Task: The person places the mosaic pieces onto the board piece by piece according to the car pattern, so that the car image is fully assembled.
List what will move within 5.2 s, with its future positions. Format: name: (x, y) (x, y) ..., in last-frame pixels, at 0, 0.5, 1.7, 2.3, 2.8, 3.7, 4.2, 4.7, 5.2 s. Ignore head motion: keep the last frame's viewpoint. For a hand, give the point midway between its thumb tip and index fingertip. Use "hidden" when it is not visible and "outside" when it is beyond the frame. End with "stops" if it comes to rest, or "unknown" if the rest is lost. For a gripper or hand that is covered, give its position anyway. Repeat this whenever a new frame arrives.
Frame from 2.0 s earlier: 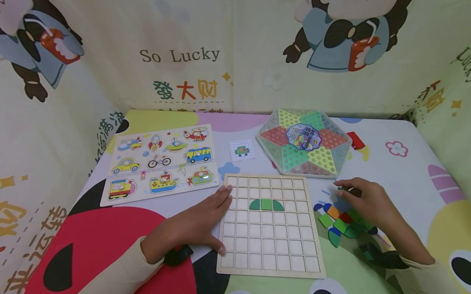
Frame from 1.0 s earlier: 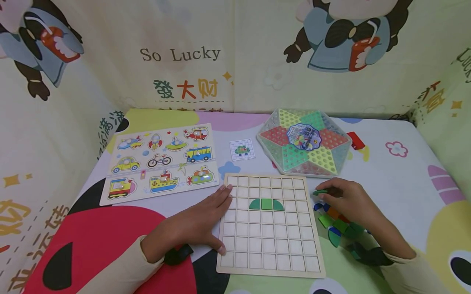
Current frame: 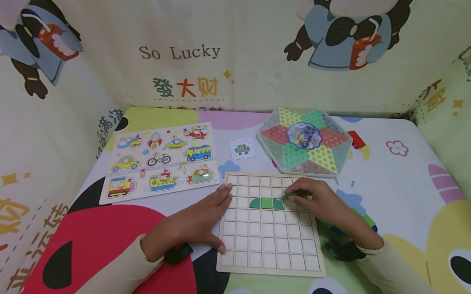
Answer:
dark green quarter-circle tile: (289, 195) (271, 196) (243, 212) stops
right hand: (289, 199) (268, 199) (240, 215) (240, 218) (238, 215) (255, 209) (274, 207) (303, 204) (330, 206)

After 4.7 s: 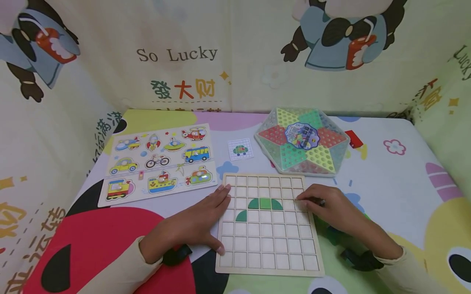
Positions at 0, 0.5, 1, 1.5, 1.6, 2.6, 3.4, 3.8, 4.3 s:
light green square tile: (353, 213) (353, 213) (353, 213) (352, 212) (351, 212) (356, 212) (329, 202) (312, 201) (291, 199)
right hand: (301, 204) (328, 205) (352, 209) (354, 215) (353, 216) (352, 217) (329, 204) (312, 204) (291, 201)

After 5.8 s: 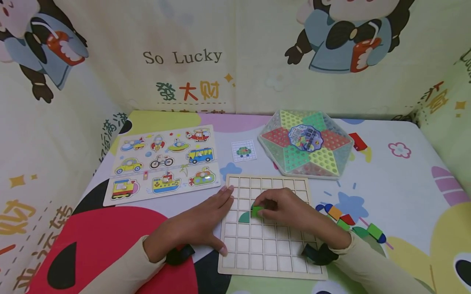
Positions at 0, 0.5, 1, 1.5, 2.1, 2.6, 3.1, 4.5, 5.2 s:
orange square tile: (335, 212) (335, 212) (335, 212) (335, 212) (335, 212) (335, 212) (335, 212) (311, 205) (288, 208)
right hand: (256, 213) (254, 219) (261, 216) (292, 211) (325, 208) (336, 207) (338, 212) (311, 206) (287, 208)

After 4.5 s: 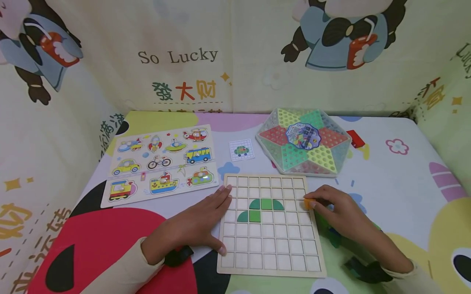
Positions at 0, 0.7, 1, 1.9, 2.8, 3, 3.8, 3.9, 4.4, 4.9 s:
orange square tile: (309, 203) (286, 207) (280, 207) (267, 216) stops
right hand: (310, 204) (286, 207) (279, 208) (267, 217) (273, 217) (285, 215) (315, 213) (320, 211) (342, 208) (345, 208)

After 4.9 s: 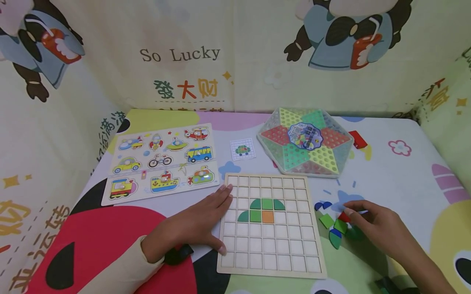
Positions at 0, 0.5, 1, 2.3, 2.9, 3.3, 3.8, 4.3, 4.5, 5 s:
red quarter-circle tile: (344, 216) (330, 207) (331, 206) (310, 204) (285, 214) (279, 215) stops
right hand: (346, 209) (332, 209) (328, 211) (309, 205) (284, 214) (278, 217) (277, 219) (287, 211) (297, 210) (325, 211)

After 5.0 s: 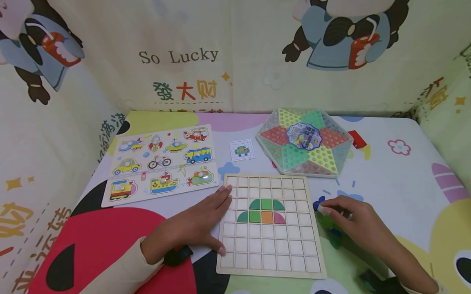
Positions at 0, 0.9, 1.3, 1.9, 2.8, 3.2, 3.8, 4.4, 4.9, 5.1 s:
dark green quarter-circle tile: (360, 232) (360, 232) (360, 232) (360, 232) (360, 230) (360, 226) (341, 210) (310, 211) (298, 218) (295, 218)
right hand: (324, 211) (374, 221) (376, 222) (363, 232) (362, 234) (359, 230) (341, 213) (310, 213) (298, 222) (295, 222)

